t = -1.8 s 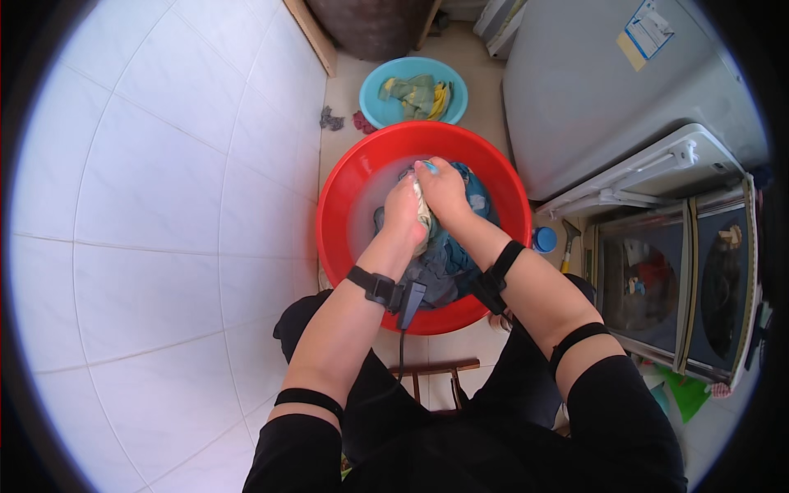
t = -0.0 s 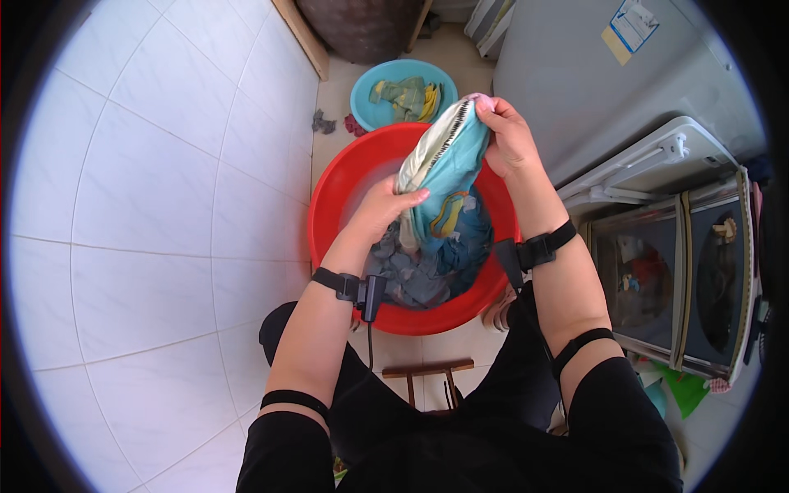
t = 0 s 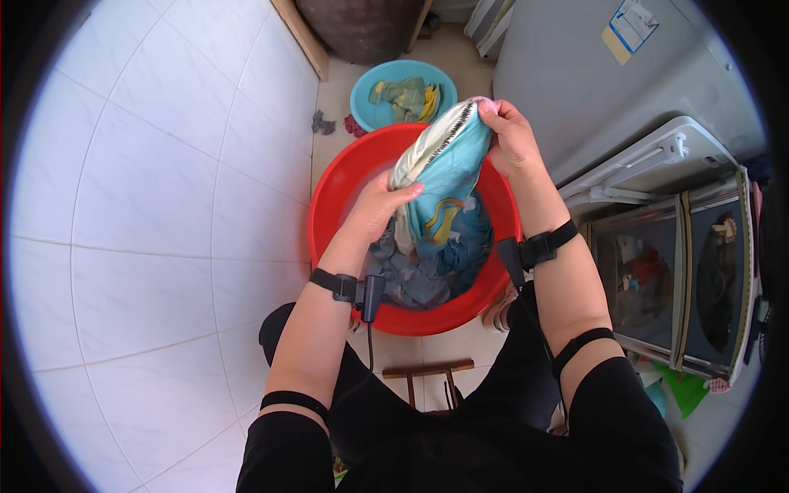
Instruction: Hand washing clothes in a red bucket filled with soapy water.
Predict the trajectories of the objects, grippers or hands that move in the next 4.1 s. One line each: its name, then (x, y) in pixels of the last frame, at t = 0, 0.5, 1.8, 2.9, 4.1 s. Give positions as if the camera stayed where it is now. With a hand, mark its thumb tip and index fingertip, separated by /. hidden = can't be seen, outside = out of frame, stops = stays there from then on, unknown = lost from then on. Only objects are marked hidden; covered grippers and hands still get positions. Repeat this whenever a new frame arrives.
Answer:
turquoise and cream garment: (445, 169) (376, 185) (411, 202) (344, 230) (389, 208)
left hand: (420, 183)/(420, 168) (352, 153)/(365, 157) (361, 150)/(390, 154) (321, 256)/(320, 228) (366, 176)/(381, 181)
right hand: (475, 100)/(475, 104) (370, 191)/(380, 182) (405, 159)/(398, 158) (361, 186)/(355, 172) (367, 209)/(378, 204)

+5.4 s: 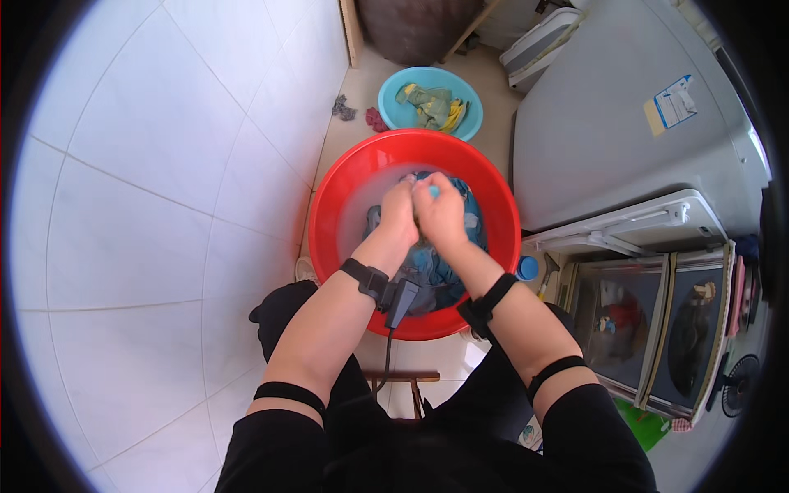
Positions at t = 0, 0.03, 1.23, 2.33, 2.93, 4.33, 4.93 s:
turquoise and cream garment: (428, 203) (430, 213) (443, 187) (411, 206) (453, 198) (398, 206) (434, 214)
left hand: (409, 178)/(419, 181) (419, 180)/(428, 182) (406, 154)/(413, 160) (399, 169)/(409, 178) (440, 167)/(450, 183) (396, 175)/(407, 177) (425, 181)/(436, 183)
right hand: (407, 192)/(418, 188) (419, 185)/(426, 184) (477, 173)/(463, 151) (401, 184)/(410, 192) (483, 144)/(479, 145) (387, 188)/(402, 194) (431, 172)/(432, 186)

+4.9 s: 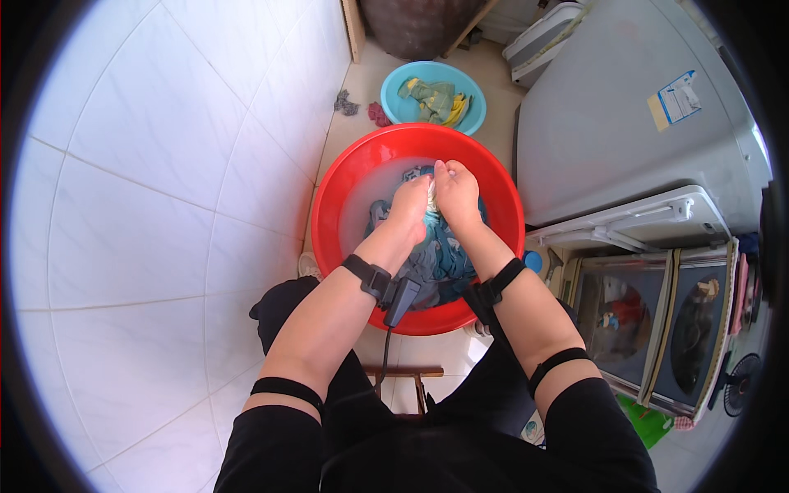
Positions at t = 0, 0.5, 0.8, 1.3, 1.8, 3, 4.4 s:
turquoise and cream garment: (432, 206) (438, 199) (462, 176) (430, 199) (448, 177) (431, 205) (402, 187)
left hand: (422, 172)/(433, 173) (417, 155)/(436, 167) (458, 200)/(439, 159) (420, 164)/(434, 154) (437, 211)/(429, 177) (414, 164)/(425, 168) (397, 161)/(407, 164)
right hand: (428, 163)/(430, 176) (454, 146)/(443, 158) (489, 127)/(456, 132) (463, 185)/(445, 157) (473, 157)/(476, 141) (424, 158)/(428, 168) (395, 173)/(408, 177)

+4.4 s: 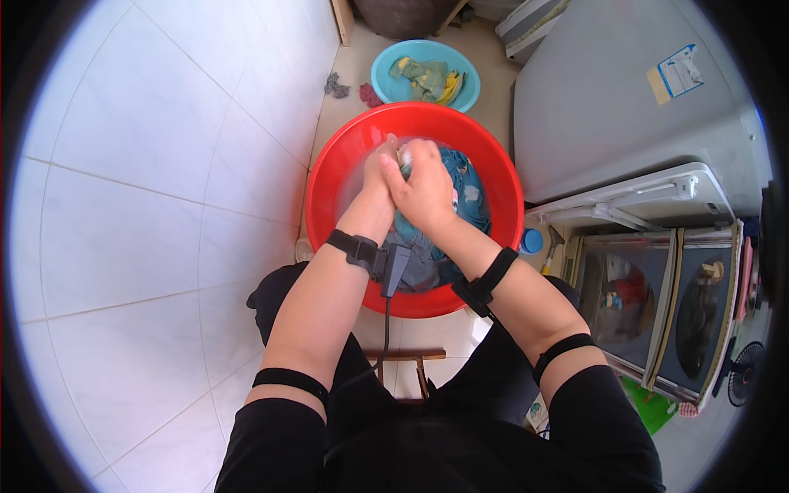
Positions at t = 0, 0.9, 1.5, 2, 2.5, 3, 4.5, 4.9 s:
turquoise and cream garment: (406, 166) (432, 185) (462, 159) (444, 158) (433, 189) (434, 186) (435, 163) (432, 192)
left hand: (401, 140)/(412, 143) (395, 121)/(420, 143) (452, 169)/(448, 155) (400, 119)/(413, 121) (421, 134)/(429, 143) (418, 141)/(429, 145) (399, 116)/(415, 126) (423, 141)/(435, 144)
right hand: (397, 151)/(410, 155) (456, 160)/(441, 147) (481, 139)/(474, 113) (488, 138)/(480, 108) (427, 141)/(432, 150) (431, 136)/(433, 148) (458, 130)/(456, 121) (431, 136)/(438, 150)

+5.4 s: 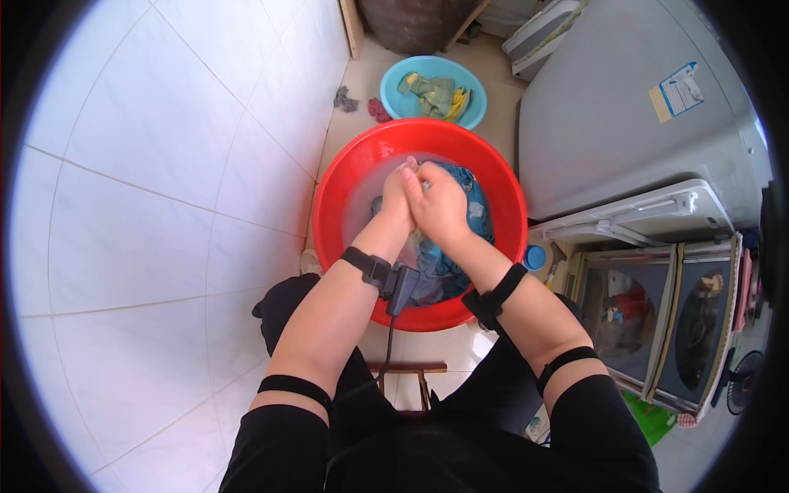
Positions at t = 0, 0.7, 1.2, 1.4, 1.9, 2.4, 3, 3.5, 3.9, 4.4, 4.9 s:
turquoise and cream garment: (422, 210) (446, 197) (459, 167) (432, 178) (428, 206) (421, 182) (447, 208) (483, 167) (458, 166) (452, 197) (443, 198)
left hand: (418, 160)/(429, 164) (455, 173)/(442, 164) (405, 147)/(421, 142) (386, 128)/(410, 135) (414, 157)/(428, 163) (411, 159)/(423, 162) (393, 125)/(424, 142) (459, 184)/(459, 184) (415, 133)/(432, 133) (437, 157)/(447, 161) (426, 160)/(437, 162)
right hand: (416, 162)/(425, 172) (451, 180)/(445, 173) (499, 131)/(493, 120) (441, 163)/(441, 152) (419, 156)/(431, 161) (409, 166)/(422, 169) (442, 184)/(429, 183) (511, 128)/(498, 122) (497, 138)/(497, 125) (452, 156)/(449, 166) (442, 156)/(442, 166)

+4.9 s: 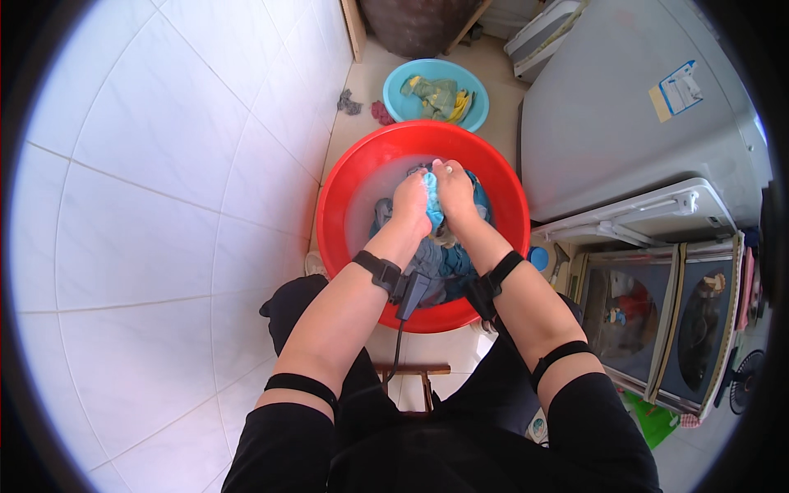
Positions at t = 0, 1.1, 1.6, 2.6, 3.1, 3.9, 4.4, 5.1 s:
turquoise and cream garment: (433, 201) (434, 190) (426, 166) (432, 206) (431, 191) (401, 192) (427, 207) (447, 182)
left hand: (415, 164)/(425, 166) (389, 152)/(401, 153) (370, 124)/(392, 125) (422, 165)/(434, 168) (416, 162)/(430, 165) (387, 155)/(401, 162) (408, 165)/(419, 167) (406, 140)/(433, 160)
right hand: (430, 160)/(431, 170) (482, 163)/(480, 151) (480, 138)/(470, 135) (431, 165)/(434, 171) (423, 172)/(430, 176) (395, 190)/(402, 183) (413, 172)/(419, 175) (505, 129)/(494, 134)

